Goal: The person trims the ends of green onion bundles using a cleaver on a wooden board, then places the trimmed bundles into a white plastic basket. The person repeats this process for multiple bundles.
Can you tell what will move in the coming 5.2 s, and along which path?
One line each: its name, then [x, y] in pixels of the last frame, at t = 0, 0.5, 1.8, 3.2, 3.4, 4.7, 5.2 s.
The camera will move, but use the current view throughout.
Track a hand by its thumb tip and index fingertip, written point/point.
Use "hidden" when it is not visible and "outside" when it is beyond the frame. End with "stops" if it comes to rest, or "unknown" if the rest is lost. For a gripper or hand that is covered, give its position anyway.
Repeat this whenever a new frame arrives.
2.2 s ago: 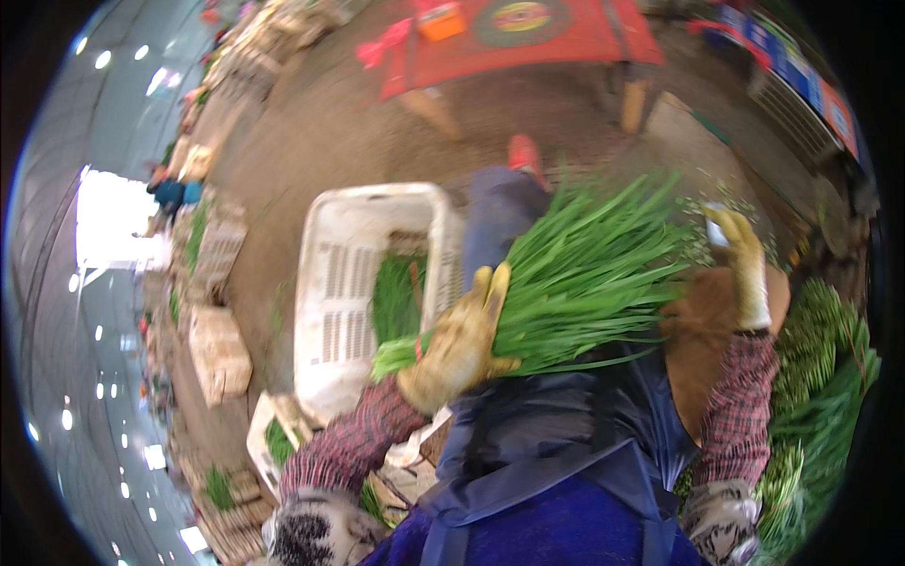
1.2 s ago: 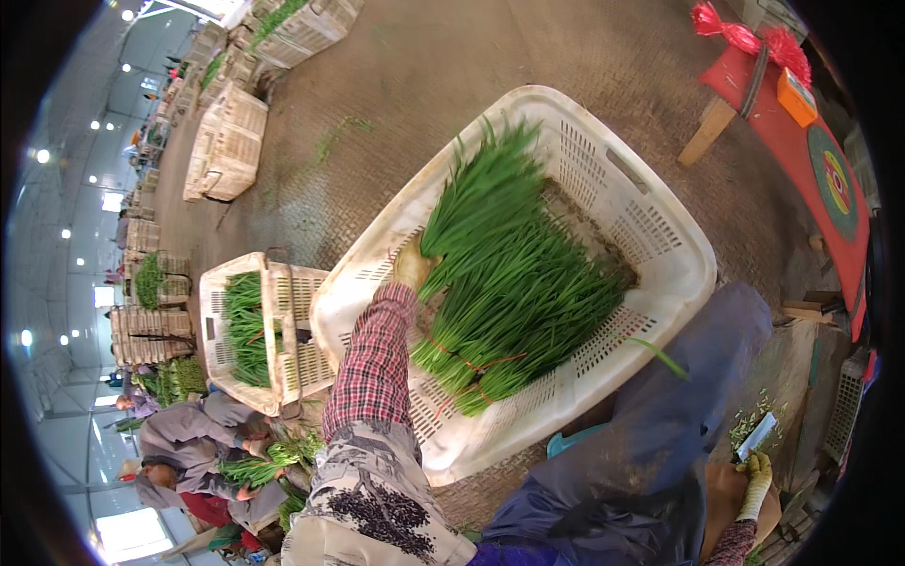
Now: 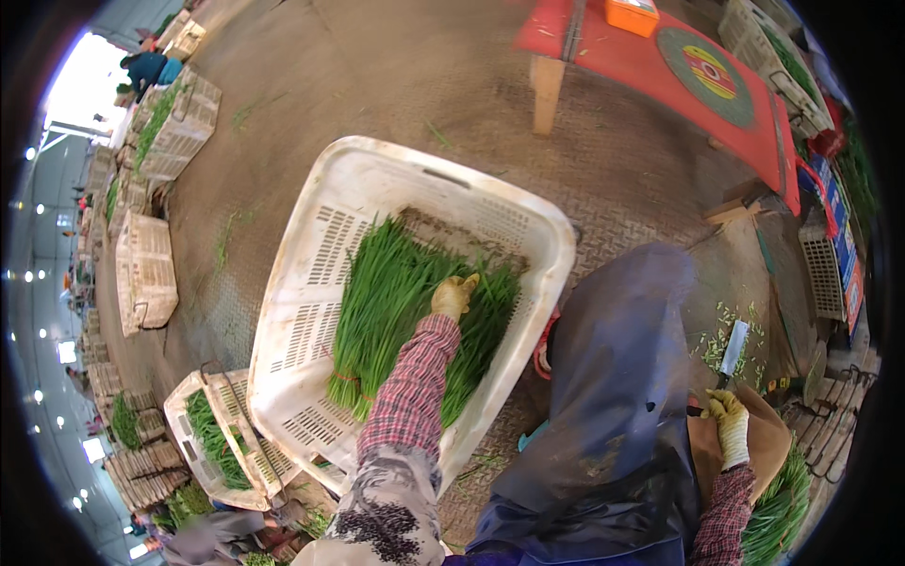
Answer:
green onion bundle with red tie: hidden hidden hidden [713, 268] [741, 285] [677, 280] [689, 296]
cleaver with black handle: [734, 350] [734, 350] [734, 350] [734, 350] [734, 350] [668, 339] [722, 346]
left hand: [470, 282]/[467, 285] [490, 221]/[489, 219] unknown
right hand: [710, 403]/[708, 395] [689, 434]/[687, 423] unknown

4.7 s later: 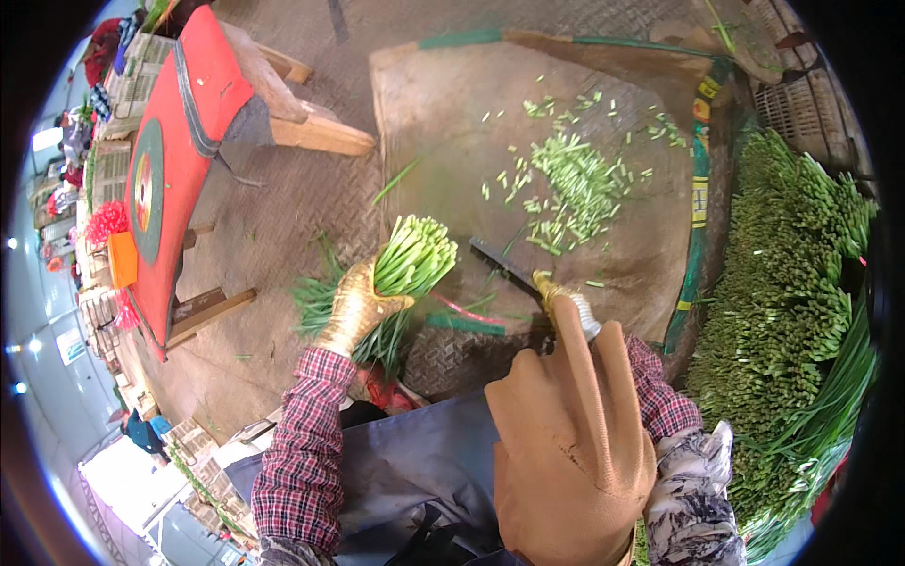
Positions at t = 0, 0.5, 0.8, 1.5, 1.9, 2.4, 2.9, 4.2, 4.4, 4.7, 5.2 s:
green onion bundle with red tie: [382, 283] [406, 280] [438, 266] [444, 270] [442, 275] [425, 277] [425, 283] [360, 510] [287, 496] [199, 526] [306, 495]
cleaver with black handle: [506, 267] [577, 179] [557, 244] [552, 254] [546, 250] [529, 219] [552, 202] stops
left hand: [413, 300]/[400, 252] [440, 298]/[428, 242] [501, 271]/[485, 221] [532, 256]/[503, 196] [528, 249]/[510, 210] [498, 262]/[463, 202] [507, 341]/[515, 326] [339, 449]/[341, 438] [267, 500]/[255, 478] [226, 542]/[208, 521] [277, 509]/[288, 488]
right hand: [540, 282]/[543, 284] [599, 227]/[607, 198] [569, 281]/[574, 249] [564, 312]/[564, 291] [563, 305]/[565, 296] [557, 255]/[564, 242] [522, 269]/[463, 223] outside outside outside/[230, 476] [382, 549]/[367, 490]

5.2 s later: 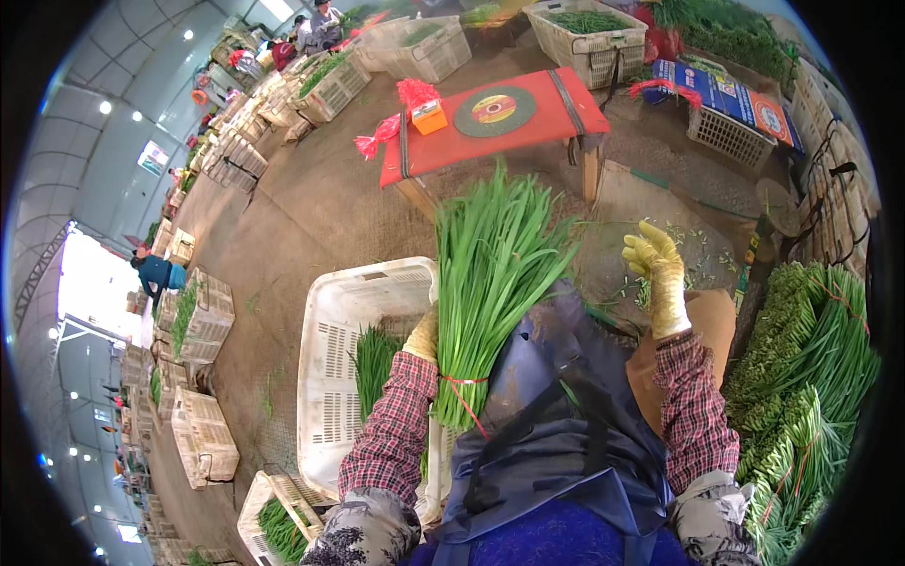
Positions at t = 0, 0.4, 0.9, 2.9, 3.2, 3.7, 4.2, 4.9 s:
green onion bundle with red tie: [484, 297] [486, 290] [487, 298] [515, 264] [512, 263] [550, 328] [555, 338] [514, 371]
left hand: [442, 294]/[466, 289] [459, 323]/[476, 299] [442, 325]/[457, 303] [463, 279]/[473, 265] [470, 292]/[475, 270] [518, 402]/[537, 338] [518, 417]/[548, 360] [501, 411]/[471, 351]
right hand: [639, 238]/[634, 226] [520, 290]/[516, 298] [536, 312]/[541, 306] [538, 227]/[536, 213] [528, 228]/[529, 225] [755, 241]/[734, 235] [716, 279]/[709, 250] [549, 369]/[539, 340]

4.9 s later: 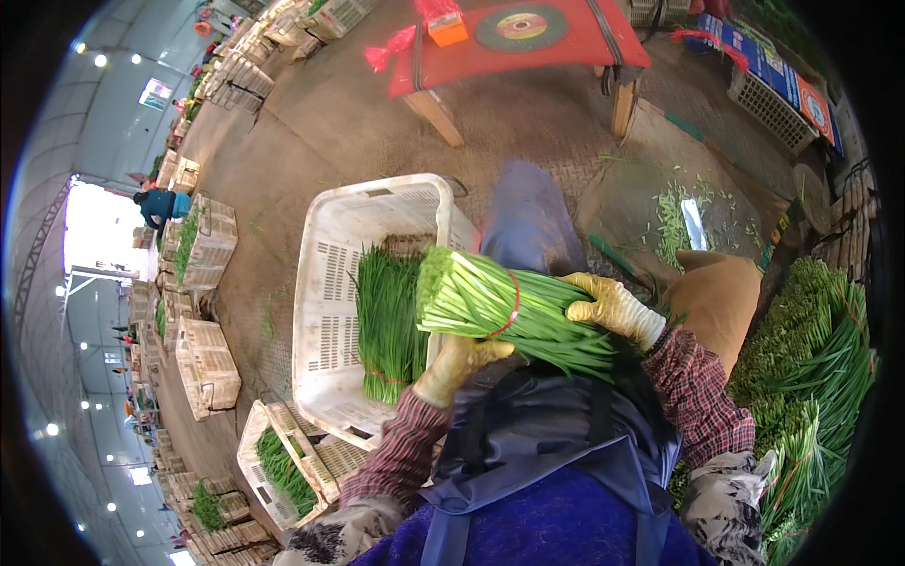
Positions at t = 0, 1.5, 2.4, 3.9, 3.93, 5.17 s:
green onion bundle with red tie: [523, 311] [570, 265] [542, 251] [441, 305] [454, 303] hidden
left hand: [505, 355]/[478, 284] [574, 256]/[563, 207] [534, 229]/[521, 196] [430, 315]/[416, 305] [444, 310]/[430, 298] [430, 133]/[431, 116]
right hand: [562, 316]/[554, 279] [637, 42]/[632, 29] [575, 343]/[587, 336] [613, 160]/[606, 144] [630, 163]/[624, 147] [774, 467]/[815, 420]

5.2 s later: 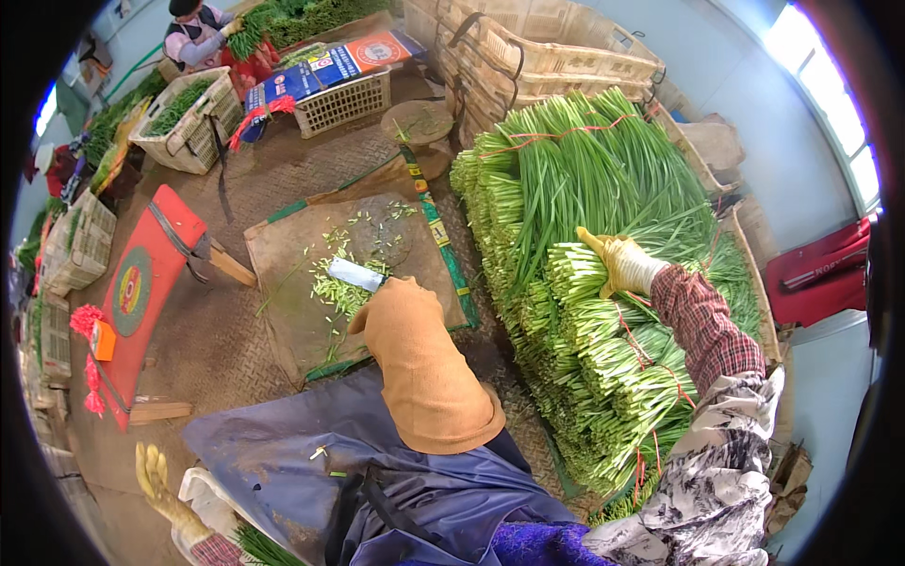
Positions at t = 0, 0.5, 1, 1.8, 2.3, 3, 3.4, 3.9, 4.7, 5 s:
green onion bundle with red tie: [636, 269] [536, 145] [229, 278] [292, 343] [298, 349] [296, 353] [285, 340] [291, 346] [286, 353] [286, 353]
cleaver with black handle: [358, 276] [358, 276] [358, 276] [367, 268] [337, 285] [338, 288] [327, 286] [313, 281] [284, 272] [284, 272]
left hand: [145, 466]/[137, 448] [306, 296]/[244, 191] [239, 285]/[207, 231] [330, 322]/[313, 305] [343, 313]/[324, 293] [343, 310]/[327, 295] [318, 304]/[290, 282] [312, 351]/[301, 338] [326, 351]/[295, 325] [331, 337]/[296, 308]
right hand: [606, 296]/[586, 231] [570, 163]/[564, 87] [242, 230]/[213, 254] [384, 294]/[388, 288] [363, 313]/[369, 314] [367, 317]/[374, 312] [362, 310]/[361, 301] [328, 287]/[336, 274] [412, 185]/[415, 180] [341, 247]/[338, 244]

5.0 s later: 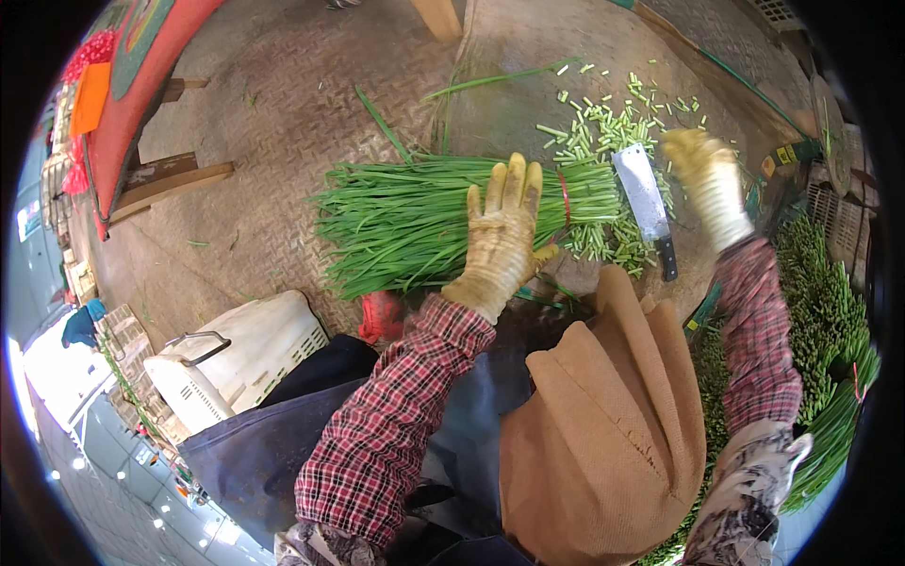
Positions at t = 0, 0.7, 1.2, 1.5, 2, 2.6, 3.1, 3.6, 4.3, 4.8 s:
green onion bundle with red tie: [460, 215] [460, 215] [460, 215] [460, 215] [460, 215] [465, 254] [336, 510] [273, 510] [280, 505] [299, 495]
left hand: [547, 250]/[534, 164] [539, 228]/[532, 170] [532, 229]/[527, 161] [534, 232]/[528, 161] [485, 236]/[471, 200] [407, 285]/[477, 237] [316, 560]/[374, 549] outside/[292, 540] [277, 523]/[290, 490] [279, 519]/[289, 485]
right hand: [672, 150]/[669, 138] [538, 207]/[537, 195] [577, 183]/[598, 187] [589, 177]/[585, 185] [605, 234]/[599, 155] [539, 379]/[558, 290] outside unknown

